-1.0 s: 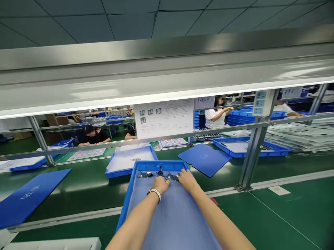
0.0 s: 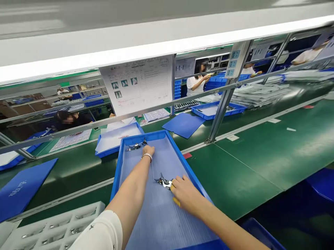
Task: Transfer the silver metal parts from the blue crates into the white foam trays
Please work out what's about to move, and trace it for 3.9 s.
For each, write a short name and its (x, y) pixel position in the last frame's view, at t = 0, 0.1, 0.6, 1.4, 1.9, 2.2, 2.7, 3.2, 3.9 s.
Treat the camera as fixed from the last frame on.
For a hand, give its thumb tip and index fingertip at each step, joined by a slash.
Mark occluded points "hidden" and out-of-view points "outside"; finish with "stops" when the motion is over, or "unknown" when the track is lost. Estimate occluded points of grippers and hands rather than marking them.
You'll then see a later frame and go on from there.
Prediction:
silver metal part: (164, 182) (162, 183) (158, 182) outside outside outside outside outside outside
silver metal part: (145, 143) (146, 144) (137, 162) outside outside outside outside outside hidden
left hand: (153, 148)/(152, 150) (152, 148)/(152, 151) (120, 169)/(122, 171) outside outside outside outside outside outside
right hand: (172, 194)/(174, 191) (173, 190)/(174, 191) (171, 191)/(172, 195) outside outside outside outside outside unknown

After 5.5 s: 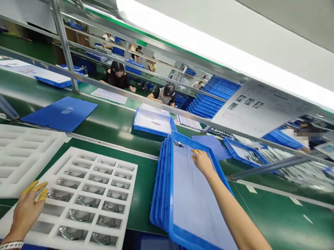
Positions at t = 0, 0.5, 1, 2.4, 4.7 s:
blue plastic tray with liner: (196, 191) (196, 191) (196, 191) (196, 182) (146, 241)
silver metal part: (179, 144) (139, 166) (63, 207) hidden hidden
left hand: (44, 192)/(46, 184) (13, 240)/(19, 231) (21, 221)/(25, 207) (107, 199)/(117, 195) (175, 200)/(173, 200)

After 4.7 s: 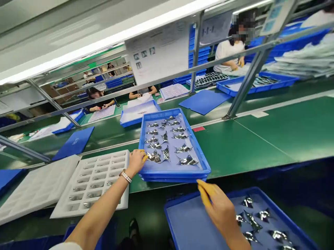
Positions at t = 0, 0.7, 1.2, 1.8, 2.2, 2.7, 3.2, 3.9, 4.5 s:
silver metal part: (153, 158) (71, 213) (60, 202) (68, 199) (72, 199) (74, 198) (74, 197) (68, 194) (77, 196)
silver metal part: (187, 161) hidden hidden (59, 203) (53, 205) stops
left hand: (147, 157)/(147, 158) (65, 213)/(63, 217) (52, 207)/(55, 210) (60, 203)/(66, 205) (64, 204)/(68, 203) (67, 203)/(71, 202) (67, 201)/(71, 201) (59, 207)/(64, 207) (71, 206)/(72, 207)

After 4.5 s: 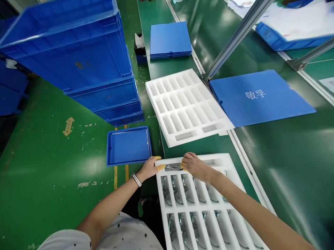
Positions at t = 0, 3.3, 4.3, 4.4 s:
silver metal part: hidden (200, 183) (181, 157) (180, 156)
left hand: (163, 165)/(161, 158) (196, 196)/(198, 193) (171, 156)/(171, 159) (171, 157)/(172, 158)

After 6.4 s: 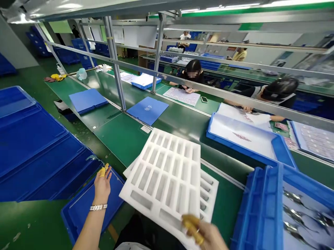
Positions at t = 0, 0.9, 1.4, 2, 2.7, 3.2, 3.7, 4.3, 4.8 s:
white slotted foam tray: hidden hidden (169, 172) (161, 167) (168, 180) (199, 190) stops
silver metal part: (98, 161) (126, 159) (123, 147) (134, 139) (139, 142) (165, 163) (217, 246) (195, 230) (199, 233)
left hand: (105, 169)/(105, 169) (128, 169)/(129, 170) (125, 155)/(126, 156) (132, 147)/(132, 147) (138, 151)/(136, 150) (155, 169)/(156, 167) (207, 231)/(203, 229) (185, 206)/(189, 197) (187, 205)/(189, 196)

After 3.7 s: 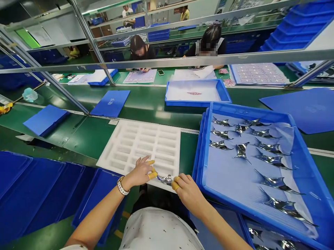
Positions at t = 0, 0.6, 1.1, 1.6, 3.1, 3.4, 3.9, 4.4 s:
silver metal part: (165, 179) (158, 179) (159, 179) (155, 177) (161, 180) stops
left hand: (155, 173)/(154, 174) (148, 166)/(150, 158) (149, 165)/(150, 158) (147, 163)/(148, 156) (150, 165)/(151, 158) (150, 165)/(151, 158) (148, 164)/(150, 159) (185, 149)/(187, 146)
right hand: (175, 185)/(174, 188) (169, 181)/(167, 184) (172, 182)/(169, 184) (168, 183)/(165, 183) (172, 181)/(169, 182) (171, 180)/(169, 185) (170, 185)/(168, 184) (316, 216)/(307, 215)

